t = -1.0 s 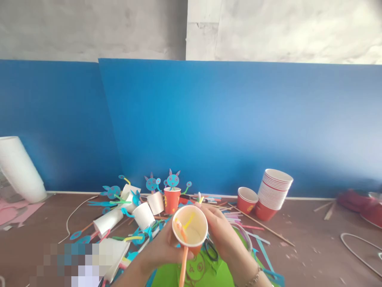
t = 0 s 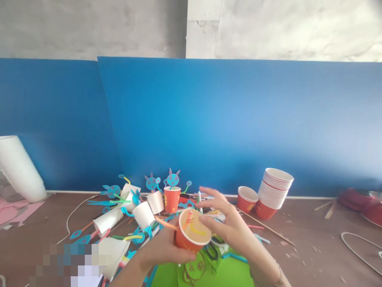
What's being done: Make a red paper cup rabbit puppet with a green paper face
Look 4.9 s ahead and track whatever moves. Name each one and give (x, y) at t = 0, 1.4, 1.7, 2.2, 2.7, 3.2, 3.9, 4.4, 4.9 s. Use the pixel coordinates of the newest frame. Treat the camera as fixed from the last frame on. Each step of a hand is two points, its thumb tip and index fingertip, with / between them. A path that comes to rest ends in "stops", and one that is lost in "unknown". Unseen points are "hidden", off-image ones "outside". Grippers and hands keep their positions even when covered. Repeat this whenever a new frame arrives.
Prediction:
red paper cup with straw arms: (192, 231) (191, 230) (188, 233) (189, 236) (189, 225) (187, 228) (197, 223) (194, 223) (176, 208)
left hand: (193, 258)/(198, 228) (203, 252)/(199, 215) (204, 251)/(199, 218) (200, 247)/(198, 219) (183, 217)/(185, 216) (178, 218)/(180, 223) (192, 237)/(188, 206) (199, 244)/(196, 219) (181, 206)/(183, 200)
right hand: (202, 213)/(198, 206) (190, 223)/(188, 222) (190, 228)/(190, 232) (190, 231)/(195, 232) (192, 217)/(190, 220) (189, 221)/(185, 226) (198, 208)/(198, 211) (199, 208)/(201, 214) (207, 203)/(204, 194)

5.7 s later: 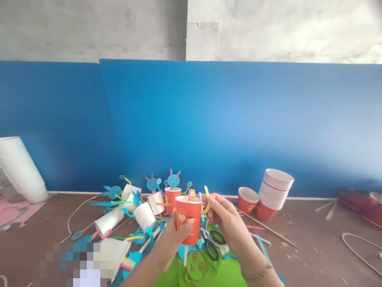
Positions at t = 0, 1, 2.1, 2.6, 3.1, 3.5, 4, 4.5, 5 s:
red paper cup with straw arms: (188, 219) (200, 256) (193, 264) (193, 225) (183, 219) (174, 210) (174, 210) (179, 214) (184, 222)
left hand: (193, 220)/(196, 211) (183, 219)/(183, 240) (194, 233)/(192, 252) (184, 221)/(190, 196) (194, 220)/(188, 200) (182, 204)/(178, 194) (184, 208)/(179, 193) (188, 213)/(182, 195) (192, 229)/(190, 207)
right hand: (209, 196)/(204, 205) (203, 215)/(200, 218) (202, 239)/(196, 248) (206, 201)/(202, 202) (207, 195)/(200, 198) (182, 247)/(185, 262) (183, 253)/(185, 266) (184, 254)/(184, 265) (204, 206)/(201, 210)

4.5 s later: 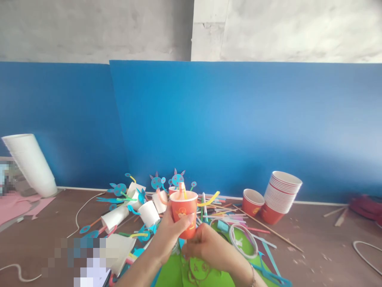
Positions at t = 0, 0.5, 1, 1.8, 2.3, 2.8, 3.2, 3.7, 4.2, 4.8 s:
red paper cup with straw arms: (184, 214) (189, 221) (199, 237) (198, 231) (194, 222) (194, 216) (197, 223) (199, 230) (200, 229) (203, 245)
left hand: (194, 213)/(186, 195) (197, 229)/(194, 207) (207, 242)/(203, 214) (207, 238)/(202, 214) (204, 228)/(200, 203) (183, 201)/(184, 202) (187, 207)/(186, 211) (187, 210)/(190, 216) (191, 208)/(190, 214) (202, 233)/(200, 199)
right hand: (188, 253)/(188, 264) (209, 206)/(205, 211) (201, 218)/(196, 218) (210, 197)/(199, 203) (204, 220)/(198, 196) (209, 216)/(200, 197) (217, 202)/(207, 196) (204, 213)/(206, 222) (205, 214)/(208, 224) (204, 218)/(201, 224)

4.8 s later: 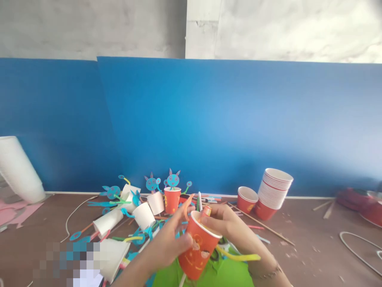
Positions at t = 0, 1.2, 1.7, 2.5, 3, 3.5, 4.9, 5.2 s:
red paper cup with straw arms: (198, 246) (190, 234) (189, 246) (188, 240) (193, 227) (178, 212) stops
left hand: (197, 234)/(195, 199) (174, 202)/(184, 205) (181, 209)/(186, 210) (186, 214)/(185, 199) (204, 244)/(193, 201) (184, 206)/(180, 193) (182, 203)/(177, 194) (181, 204)/(177, 194)
right hand: (199, 218)/(196, 224) (203, 203)/(197, 213) (196, 214)/(208, 234) (189, 218)/(200, 234) (198, 206)/(199, 216) (199, 206)/(195, 200) (181, 242)/(179, 255) (179, 239)/(178, 253)

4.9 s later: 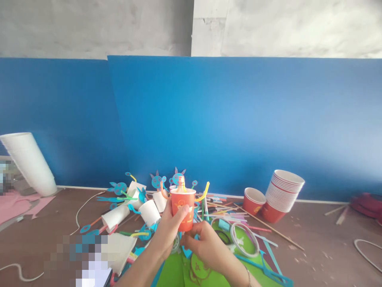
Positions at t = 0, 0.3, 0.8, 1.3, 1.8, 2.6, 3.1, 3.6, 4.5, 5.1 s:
red paper cup with straw arms: (183, 210) (183, 209) (180, 205) (175, 204) (177, 208) (178, 209) (178, 209) (184, 214) (186, 212) (190, 215)
black-handled scissors: (220, 234) (220, 234) (210, 234) (223, 239) (221, 216) (222, 217) (225, 221) (220, 240) (221, 245) (221, 245)
left hand: (189, 202)/(183, 193) (188, 203)/(183, 193) (189, 206)/(183, 191) (184, 201)/(177, 192) (188, 210)/(180, 196) (188, 210)/(180, 196) (188, 209)/(179, 194) (189, 206)/(190, 200) (193, 208)/(190, 194) (196, 212)/(195, 198)
right hand: (187, 241)/(185, 253) (185, 237)/(184, 251) (226, 248)/(213, 235) (228, 247)/(218, 233) (218, 227)/(214, 214) (219, 228)/(215, 214) (219, 228)/(215, 217) (223, 243)/(222, 234) (204, 234)/(199, 234) (185, 239)/(188, 257)

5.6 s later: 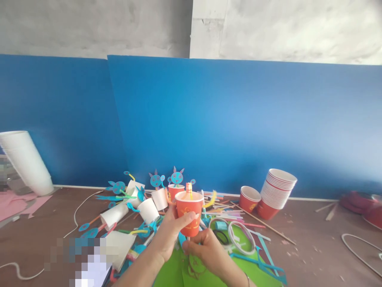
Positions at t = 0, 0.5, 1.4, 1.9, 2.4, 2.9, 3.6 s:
red paper cup with straw arms: (189, 214) (192, 215) (192, 214) (195, 221) (200, 222) (202, 233) (183, 211)
left hand: (196, 211)/(191, 196) (199, 215)/(192, 197) (198, 213)/(193, 199) (201, 228)/(197, 208) (207, 236)/(200, 210) (208, 243)/(204, 216) (192, 212)/(190, 201)
right hand: (181, 247)/(188, 262) (183, 244)/(190, 259) (181, 243)/(184, 260) (214, 208)/(210, 210) (208, 210)/(211, 220) (209, 212)/(207, 215) (205, 250)/(203, 247)

